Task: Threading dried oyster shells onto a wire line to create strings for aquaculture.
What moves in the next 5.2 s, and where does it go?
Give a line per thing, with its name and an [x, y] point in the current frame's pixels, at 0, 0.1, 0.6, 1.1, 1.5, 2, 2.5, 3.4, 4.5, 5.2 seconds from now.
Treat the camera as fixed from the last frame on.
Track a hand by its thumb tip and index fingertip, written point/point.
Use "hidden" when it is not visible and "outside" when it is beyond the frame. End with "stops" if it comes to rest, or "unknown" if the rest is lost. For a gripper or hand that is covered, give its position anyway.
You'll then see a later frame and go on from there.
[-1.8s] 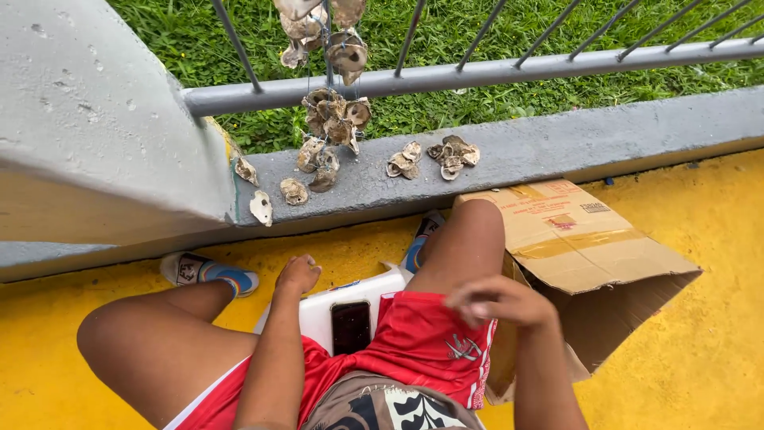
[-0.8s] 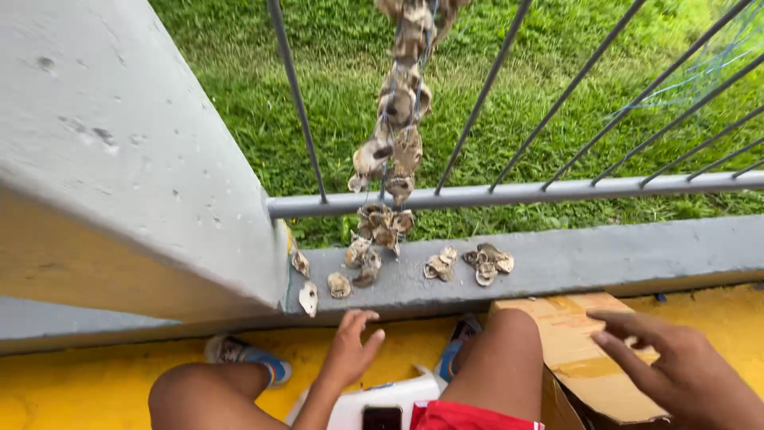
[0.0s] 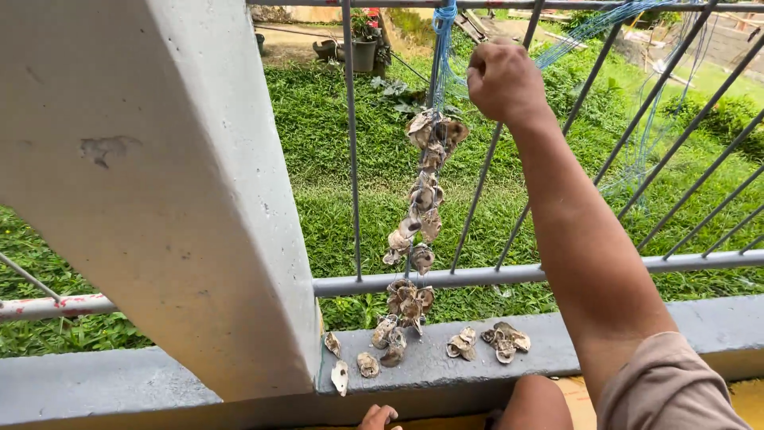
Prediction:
thin blue line: [472, 79] [483, 87] [477, 84] [533, 75] [551, 70] [588, 316] [412, 395] [373, 371] [400, 426] [431, 402]
pale oyster shell: [504, 348] [504, 348] [504, 348] [504, 348] [504, 348] [504, 348] [504, 348] [496, 328] [458, 350] [394, 383]
left hand: [404, 424]/[395, 414] [401, 424]/[393, 414] [401, 427]/[391, 418] [395, 423]/[385, 415] [399, 429]/[389, 421] [413, 385]/[415, 380] [397, 314]/[399, 326] [369, 381]/[369, 397] [394, 366]/[405, 368] [392, 371]/[398, 370]
right hand: [477, 72]/[478, 76] [487, 72]/[490, 75] [488, 80]/[489, 72] [455, 89]/[465, 90] [493, 111]/[504, 110] [502, 352]/[494, 343] outside [491, 328]/[507, 324] [471, 351]/[463, 334] outside

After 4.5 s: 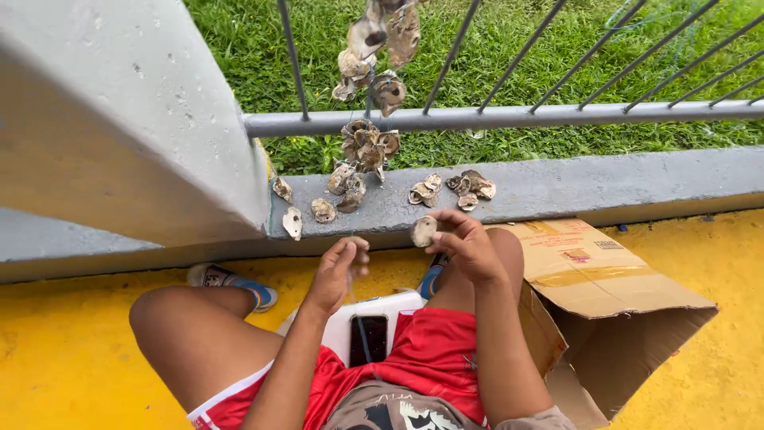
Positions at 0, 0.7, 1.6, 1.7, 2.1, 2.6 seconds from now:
thin blue line: [356, 305] [391, 277] [395, 268] [394, 272] [392, 271] [467, 302]
pale oyster shell: [424, 231] [353, 257] [369, 264] [365, 264] [355, 267] [360, 271]
left hand: [350, 246]/[363, 247] [352, 245]/[359, 243] [375, 264]/[374, 245] [373, 262]/[372, 245] [372, 267]/[378, 255] [377, 270]/[380, 260]
right hand: [439, 231]/[433, 213] [437, 308]/[427, 306] [412, 291]/[405, 292] [411, 290]/[406, 292] [409, 286]/[404, 290] [393, 286]/[391, 286]

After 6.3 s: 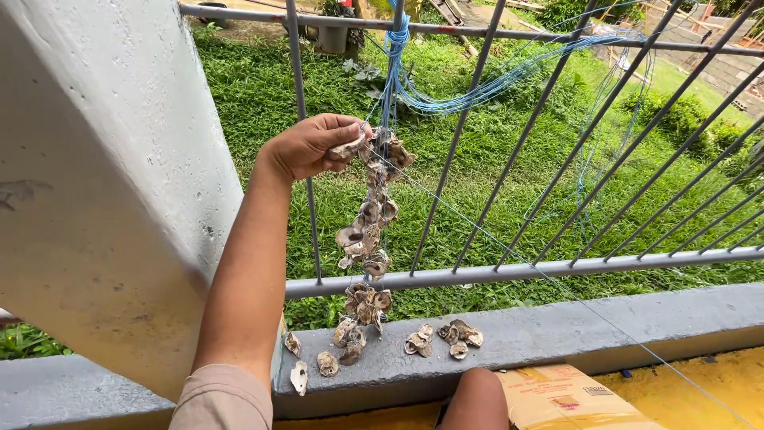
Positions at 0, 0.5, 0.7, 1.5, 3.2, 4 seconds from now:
thin blue line: hidden hidden [456, 149] [380, 104] [383, 245] [369, 176]
pale oyster shell: [353, 142] [367, 139] [371, 146] [371, 148] [350, 137] [358, 146]
left hand: [358, 128]/[369, 136] [375, 139]/[377, 134] [381, 138]/[385, 133] [380, 149]/[383, 142] [351, 130]/[353, 121] [366, 143]/[367, 133]

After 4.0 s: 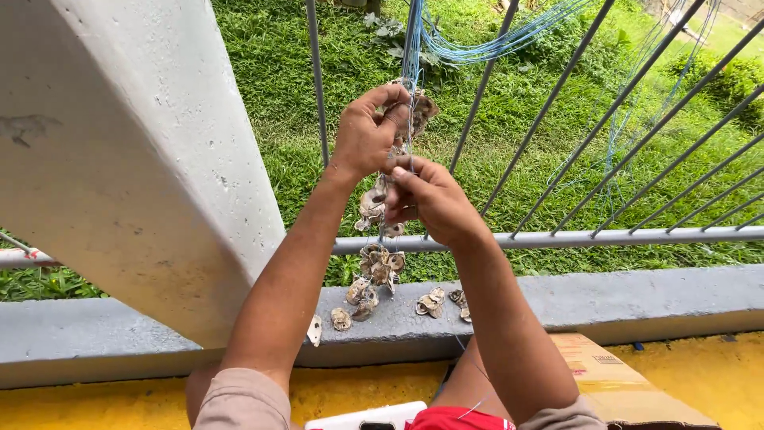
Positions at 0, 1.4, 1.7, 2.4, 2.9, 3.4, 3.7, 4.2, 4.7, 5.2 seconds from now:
thin blue line: [409, 146] [426, 208] [424, 232] [416, 233] [413, 231] [428, 224] [488, 194] [486, 168] [428, 219] [432, 247]
pale oyster shell: [400, 113] [411, 115] [414, 117] [410, 121] [414, 119] [414, 119] [417, 128] [413, 130] [420, 132] [427, 115]
left hand: [408, 110]/[410, 99] [421, 112]/[421, 103] [424, 108]/[426, 102] [423, 123]/[419, 117] [421, 170]/[419, 162] [412, 118]/[401, 91] [410, 114]/[416, 113] [414, 116]/[426, 117] [417, 123]/[427, 124] [414, 143]/[413, 137]
right hand: [396, 174]/[387, 177] [445, 214]/[433, 198] [420, 148]/[413, 139] [424, 165]/[416, 159] [411, 234]/[401, 228] [431, 256]/[422, 255] [512, 224]/[502, 223] [518, 196]/[510, 197] [430, 247]/[422, 248] [451, 291]/[443, 292]

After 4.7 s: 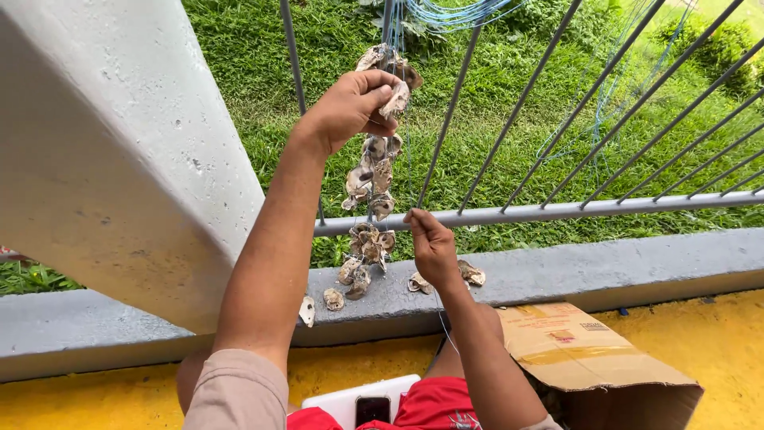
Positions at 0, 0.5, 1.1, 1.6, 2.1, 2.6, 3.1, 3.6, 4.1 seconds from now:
thin blue line: [409, 191] [414, 219] [498, 161] [443, 233] [427, 312] [424, 318] [417, 244] [442, 311] [467, 331]
pale oyster shell: [395, 99] [402, 80] [415, 93] [401, 91] [399, 84] [399, 85] [394, 96] stops
left hand: [392, 90]/[403, 91] [389, 111]/[388, 106] [415, 93]/[412, 76] [398, 71]/[398, 73] [403, 72]/[396, 69] [402, 79]/[396, 74] [400, 174]/[402, 163] [366, 238]/[374, 241] [400, 263]/[405, 267]
right hand: [412, 220]/[404, 221] [435, 263]/[427, 264] [484, 211]/[468, 207] [412, 89]/[409, 87] [407, 78]/[409, 70] [408, 97]/[405, 85] [413, 263]/[405, 255] [564, 394]/[553, 391] [721, 398]/[716, 416]

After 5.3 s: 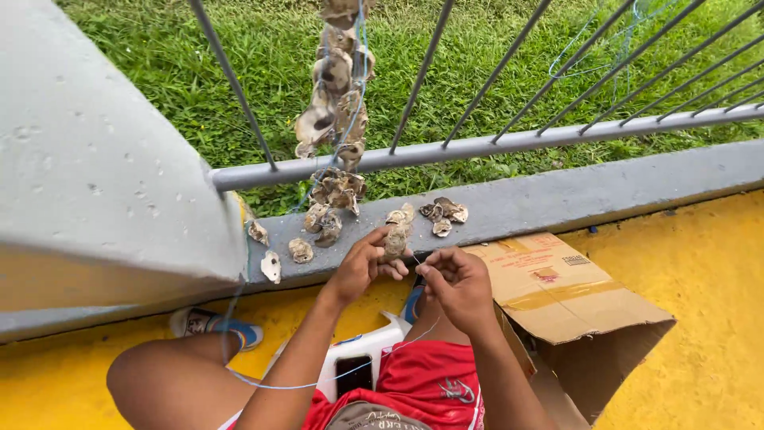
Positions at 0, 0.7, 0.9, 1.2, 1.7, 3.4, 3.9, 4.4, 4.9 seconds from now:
thin blue line: [239, 373] [228, 323] [227, 343] [218, 355] [154, 275] hidden [382, 135] [370, 192] [357, 90]
brownish oyster shell: [395, 241] [350, 262] [343, 266] [343, 265] [342, 278] [257, 121] [305, 125] [312, 105] [328, 109]
left hand: [379, 249]/[402, 232] [347, 283]/[358, 254] [343, 277]/[349, 257] [340, 279]/[343, 255] [342, 282]/[350, 274] [246, 106]/[264, 114] [306, 122]/[308, 120] [304, 93]/[316, 97] [316, 101]/[331, 96]
right hand: [426, 270]/[428, 265] [370, 282]/[377, 282] [367, 284]/[374, 284] [370, 281]/[374, 281] [380, 259]/[375, 252] unknown

